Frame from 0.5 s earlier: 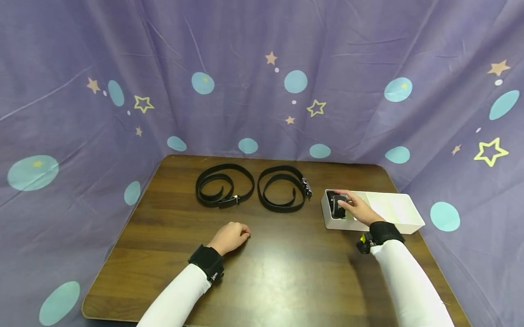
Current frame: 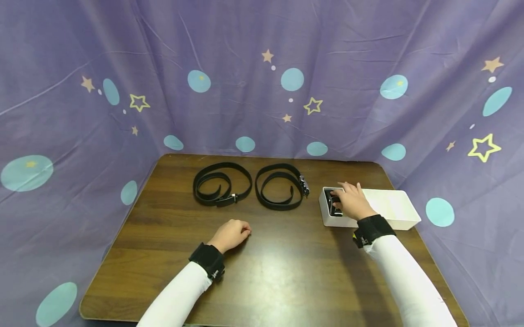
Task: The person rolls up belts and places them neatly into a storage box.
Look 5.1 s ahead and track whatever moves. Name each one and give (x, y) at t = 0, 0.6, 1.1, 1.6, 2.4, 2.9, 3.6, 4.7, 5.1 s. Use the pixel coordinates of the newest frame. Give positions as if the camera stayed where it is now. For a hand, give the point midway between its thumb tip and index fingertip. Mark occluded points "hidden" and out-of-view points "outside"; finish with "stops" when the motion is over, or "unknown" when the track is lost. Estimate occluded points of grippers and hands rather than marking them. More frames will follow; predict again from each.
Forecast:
black belt with ornate silver buckle: (280, 186) (280, 186) (281, 187) (279, 211) (269, 244) (269, 245) (270, 249) (272, 240) (273, 235)
left hand: (254, 234) (256, 234) (253, 236) (251, 233) (246, 229) (244, 230) (247, 236) (251, 225) (253, 222)
right hand: (339, 199) (297, 190) (280, 208) (276, 242) (261, 282) (294, 200) (310, 231) (308, 240) (308, 234)

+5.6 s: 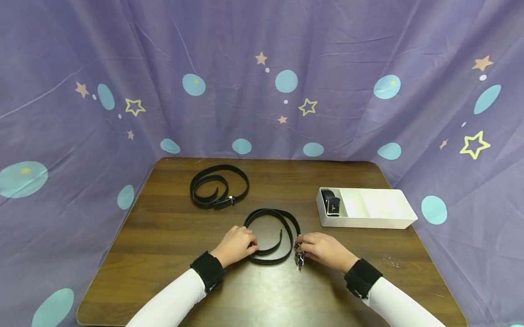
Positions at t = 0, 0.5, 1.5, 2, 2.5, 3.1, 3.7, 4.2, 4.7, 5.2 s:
black belt with ornate silver buckle: (273, 236) (275, 240) (275, 229) (269, 231) (275, 236) (277, 240) (267, 243) (269, 250) stops
left hand: (261, 248) (265, 252) (266, 231) (274, 257) (270, 269) (236, 243) (256, 219) (276, 227) (269, 227) (282, 268)
right hand: (307, 254) (297, 269) (262, 255) (276, 242) (283, 241) (285, 256) (271, 263) (270, 263) (278, 229) (264, 220)

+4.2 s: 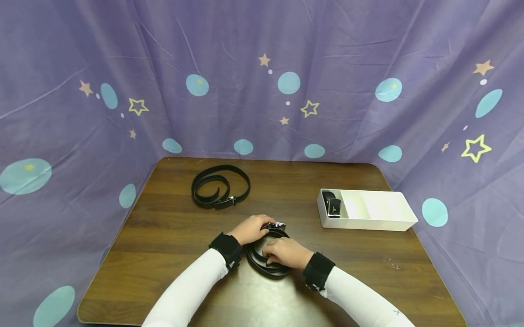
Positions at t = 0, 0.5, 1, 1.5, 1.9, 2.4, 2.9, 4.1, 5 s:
black belt with ornate silver buckle: (269, 251) (270, 251) (272, 250) (273, 247) (262, 237) (258, 232) (273, 236) (267, 240) (267, 237)
left hand: (277, 227) (270, 228) (283, 269) (274, 265) (258, 251) (258, 239) (274, 242) (268, 231) (270, 274)
right hand: (271, 263) (279, 230) (265, 221) (278, 222) (300, 218) (305, 254) (276, 279) (276, 242) (262, 238)

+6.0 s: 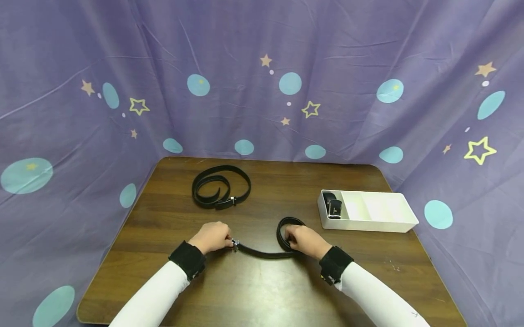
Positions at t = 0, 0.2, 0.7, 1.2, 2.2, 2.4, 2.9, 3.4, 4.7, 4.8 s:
black belt with ornate silver buckle: (285, 239) (278, 247) (271, 253) (274, 254) (277, 255) (278, 255) (278, 255) (276, 252) (270, 239) (273, 240)
left hand: (233, 247) (233, 235) (267, 224) (276, 238) (272, 256) (271, 255) (272, 259) (271, 262) (267, 243) (272, 244)
right hand: (294, 244) (286, 256) (274, 265) (274, 264) (274, 233) (274, 234) (274, 233) (283, 223) (280, 283) (272, 281)

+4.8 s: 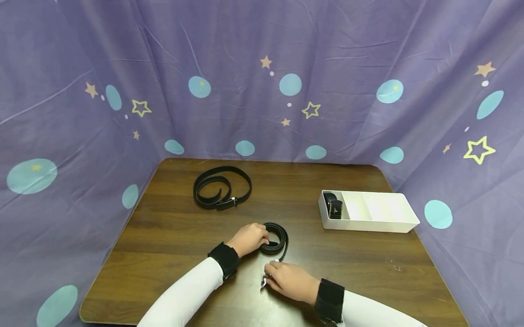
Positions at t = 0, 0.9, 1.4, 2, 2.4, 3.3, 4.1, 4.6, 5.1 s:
black belt with ornate silver buckle: (273, 240) (275, 235) (273, 240) (271, 238) (275, 230) (286, 235) (270, 248) stops
left hand: (272, 244) (272, 250) (272, 248) (273, 257) (275, 271) (234, 246) (266, 225) (273, 241) (274, 253)
right hand: (272, 280) (271, 252) (275, 243) (275, 238) (279, 221) (295, 232) (272, 254) (272, 255) (275, 251)

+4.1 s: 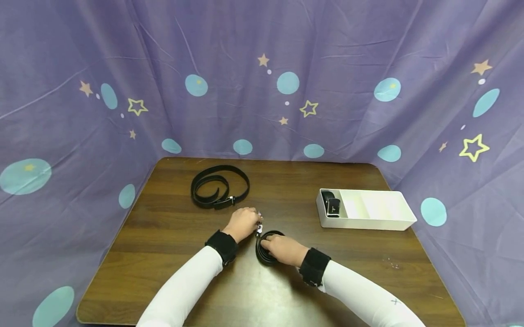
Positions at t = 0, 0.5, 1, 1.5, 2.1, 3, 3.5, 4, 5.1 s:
black belt with ornate silver buckle: (269, 247) (269, 248) (271, 247) (273, 249) (275, 248) (258, 239) (259, 232) (272, 235) (269, 234)
left hand: (264, 224) (271, 240) (272, 251) (272, 249) (273, 254) (257, 246) (260, 236) (272, 239) (270, 245)
right hand: (271, 253) (270, 254) (274, 250) (273, 225) (266, 225) (297, 221) (287, 242) (273, 259) (274, 248)

